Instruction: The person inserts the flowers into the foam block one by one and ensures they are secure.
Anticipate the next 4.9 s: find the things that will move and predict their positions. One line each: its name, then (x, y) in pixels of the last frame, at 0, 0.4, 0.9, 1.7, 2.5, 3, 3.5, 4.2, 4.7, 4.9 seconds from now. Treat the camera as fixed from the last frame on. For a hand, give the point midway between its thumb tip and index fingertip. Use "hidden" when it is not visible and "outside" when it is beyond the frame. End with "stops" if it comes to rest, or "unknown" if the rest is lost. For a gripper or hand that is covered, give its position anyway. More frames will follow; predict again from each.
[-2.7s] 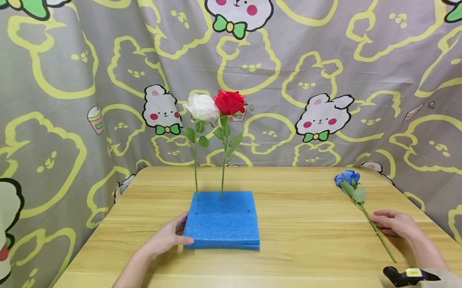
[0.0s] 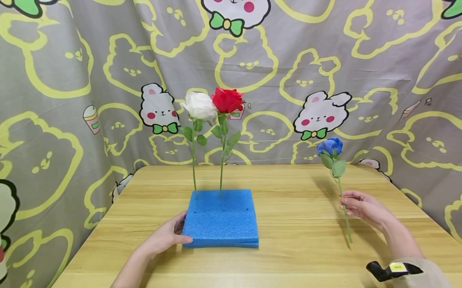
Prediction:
blue artificial rose: (339, 175) (333, 171) (318, 164) (300, 152) (285, 144) (273, 142) (260, 145) (252, 148) (249, 150) (248, 151)
right hand: (346, 201) (338, 198) (321, 193) (296, 181) (278, 171) (266, 169) (255, 171) (247, 172) stops

